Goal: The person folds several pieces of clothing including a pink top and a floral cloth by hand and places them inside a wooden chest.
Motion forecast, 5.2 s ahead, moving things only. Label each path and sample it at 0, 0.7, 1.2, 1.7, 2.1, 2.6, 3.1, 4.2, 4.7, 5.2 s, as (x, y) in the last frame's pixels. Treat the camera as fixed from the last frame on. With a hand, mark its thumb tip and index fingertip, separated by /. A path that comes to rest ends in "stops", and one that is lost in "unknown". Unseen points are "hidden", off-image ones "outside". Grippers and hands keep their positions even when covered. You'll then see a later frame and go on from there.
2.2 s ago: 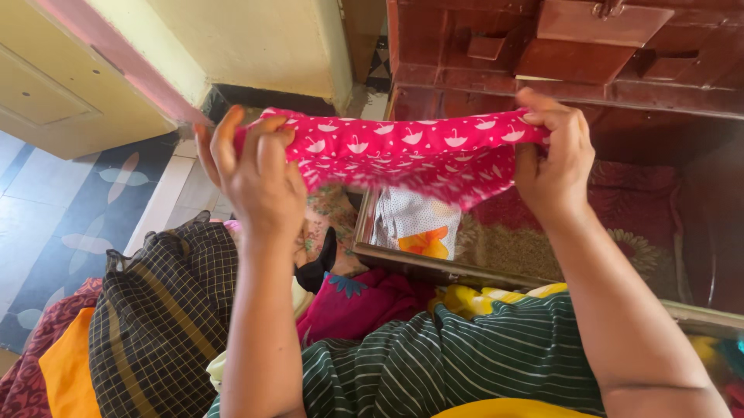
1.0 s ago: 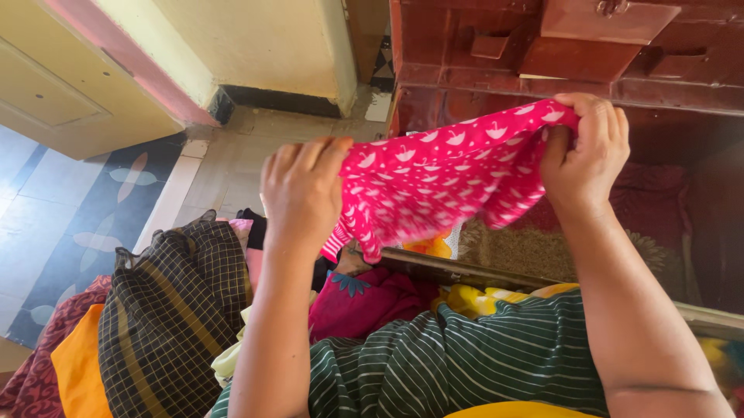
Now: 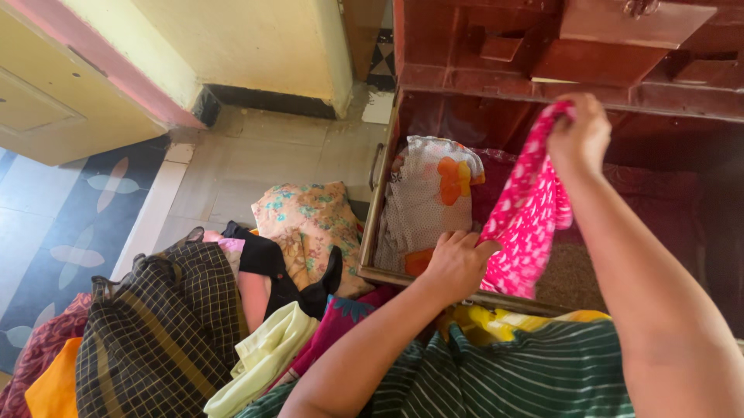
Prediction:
pink umbrella-print garment: (525, 209) (440, 208) (440, 203) (442, 204) (438, 203) (438, 211) (437, 210) (432, 210) (445, 232) (445, 232)
left hand: (480, 259)/(497, 244) (410, 246)/(399, 242) (407, 245)/(401, 241) (391, 238)/(394, 230) (389, 238)/(390, 234) (390, 238)/(392, 232) (390, 236)/(389, 236) (388, 241)/(395, 238) (375, 221)/(378, 196) (366, 283)/(355, 261)
right hand: (568, 118)/(561, 105) (439, 203)/(431, 192) (417, 278)/(409, 229) (417, 273)/(400, 244) (402, 274)/(392, 253) (447, 211)/(459, 217) (472, 191)/(485, 152) (407, 271)/(401, 255) (381, 298)/(377, 277) (382, 301)/(381, 279)

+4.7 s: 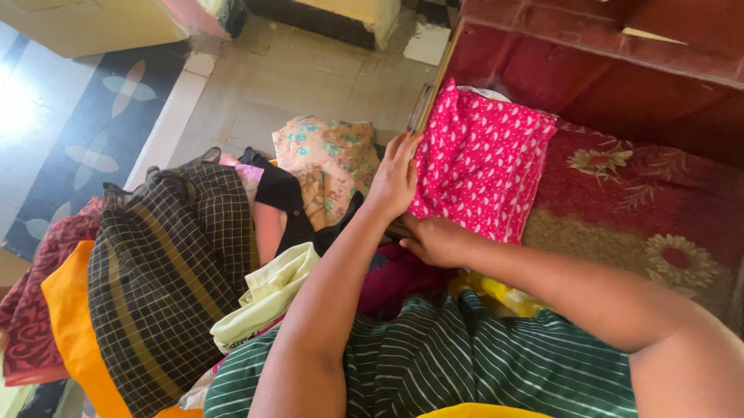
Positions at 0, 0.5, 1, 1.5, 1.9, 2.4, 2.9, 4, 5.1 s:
magenta and white floral cloth: (395, 282) (395, 282) (414, 278) (398, 288) (374, 274) (405, 240) (464, 213) (467, 211) (468, 218)
left hand: (410, 163)/(418, 135) (389, 228)/(380, 204) (391, 287)/(388, 277) (363, 299)/(379, 291) (349, 230)/(366, 218) (350, 168)/(354, 153) (399, 215)/(404, 184) (392, 198)/(375, 167) (369, 186)/(377, 177)
right hand: (404, 245)/(402, 223) (404, 248)/(406, 226) (403, 248)/(407, 227) (402, 249)/(406, 225) (415, 221)/(397, 219) (451, 191)/(450, 170) (526, 154)/(541, 135) (444, 270)/(421, 217) (407, 257)/(409, 211)

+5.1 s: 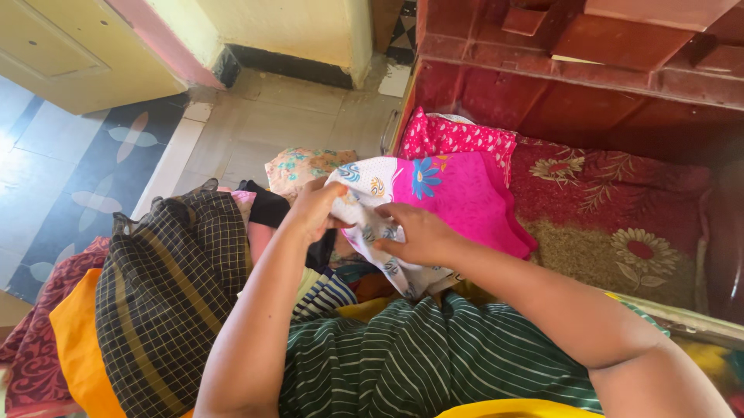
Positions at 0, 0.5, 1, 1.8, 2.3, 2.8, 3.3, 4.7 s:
magenta and white floral cloth: (430, 209) (458, 195) (530, 137) (498, 159) (519, 147) (603, 176) (529, 123) (463, 178)
left hand: (346, 190)/(353, 184) (346, 171)/(350, 172) (379, 192)/(382, 184) (398, 178)/(415, 177) (398, 183)/(400, 170) (437, 238)/(434, 231) (288, 111)/(265, 86) (379, 252)/(371, 253)
right hand: (382, 247)/(381, 208) (478, 149)/(466, 150) (601, 52)/(569, 49) (604, 81)/(547, 69) (674, 57)/(626, 52) outside outside (580, 102)/(578, 108)

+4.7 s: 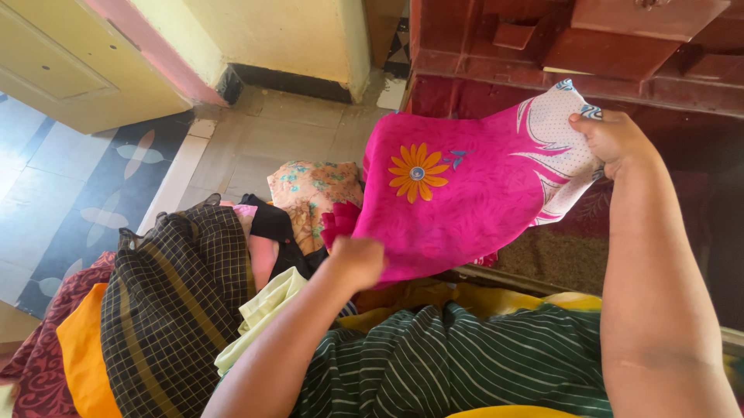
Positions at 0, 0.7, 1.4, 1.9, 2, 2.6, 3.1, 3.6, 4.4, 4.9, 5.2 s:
magenta and white floral cloth: (459, 192) (441, 196) (372, 203) (300, 178) (291, 179) (310, 177) (353, 199) (394, 172) (425, 141) (427, 153) (412, 160)
left hand: (378, 265)/(370, 266) (407, 213)/(395, 179) (400, 184)/(397, 160) (288, 153)/(311, 127) (268, 145)/(295, 111) (275, 171)/(307, 141) (325, 174)/(359, 152) (281, 146)/(323, 113) (271, 135)/(320, 102) (364, 149)/(350, 119) (325, 134)/(292, 103)
right hand: (570, 117)/(570, 123) (516, 128)/(507, 121) (431, 169)/(413, 133) (441, 158)/(430, 151) (442, 158)/(430, 151) (408, 194)/(396, 154) (429, 216)/(415, 179) (529, 110)/(516, 97) (562, 90)/(536, 78) (560, 90)/(535, 81) (518, 101)/(518, 93)

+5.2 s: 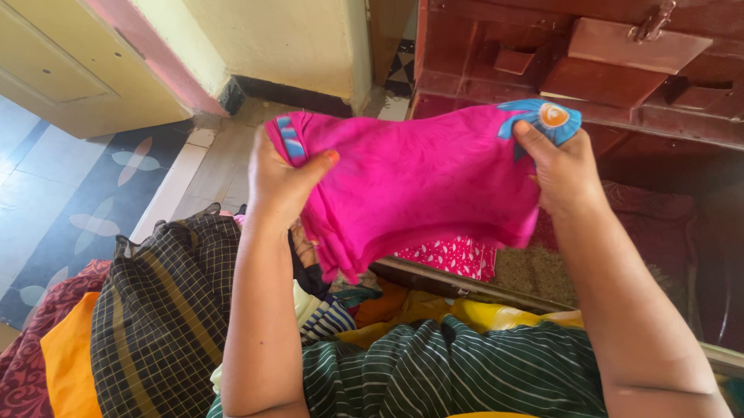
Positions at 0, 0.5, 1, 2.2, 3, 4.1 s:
magenta and white floral cloth: (418, 180) (417, 174) (417, 181) (421, 160) (417, 221) (410, 222)
left hand: (335, 153)/(304, 123) (324, 151)/(331, 135) (329, 163)/(331, 134) (318, 145)/(309, 130) (311, 141)/(285, 130) (332, 172)/(319, 168)
right hand: (522, 126)/(521, 118) (529, 124)/(549, 85) (514, 140)/(513, 141) (556, 123)/(561, 105) (553, 129)/(552, 115) (490, 162)/(493, 153)

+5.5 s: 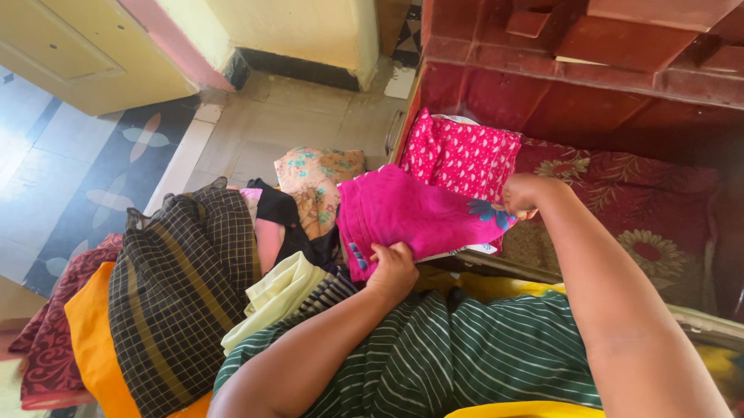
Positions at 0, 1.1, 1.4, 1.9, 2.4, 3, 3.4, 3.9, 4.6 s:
magenta and white floral cloth: (407, 218) (383, 201) (385, 197) (389, 191) (380, 186) (372, 184) (373, 179) (391, 153) (398, 183)
left hand: (403, 263)/(389, 251) (398, 254)/(388, 245) (391, 243)/(384, 228) (386, 223)/(382, 219) (375, 233)/(372, 217) (366, 209)/(366, 206) (341, 179)/(335, 161) (301, 191)/(288, 174) (309, 198)/(299, 194)
right hand: (524, 214)/(516, 213) (417, 262)/(398, 218) (417, 234)/(406, 205) (417, 234)/(405, 199) (398, 226)/(397, 212) (402, 227)/(393, 209) (419, 206)/(410, 185) (489, 148)/(495, 134) (490, 168)/(491, 167)

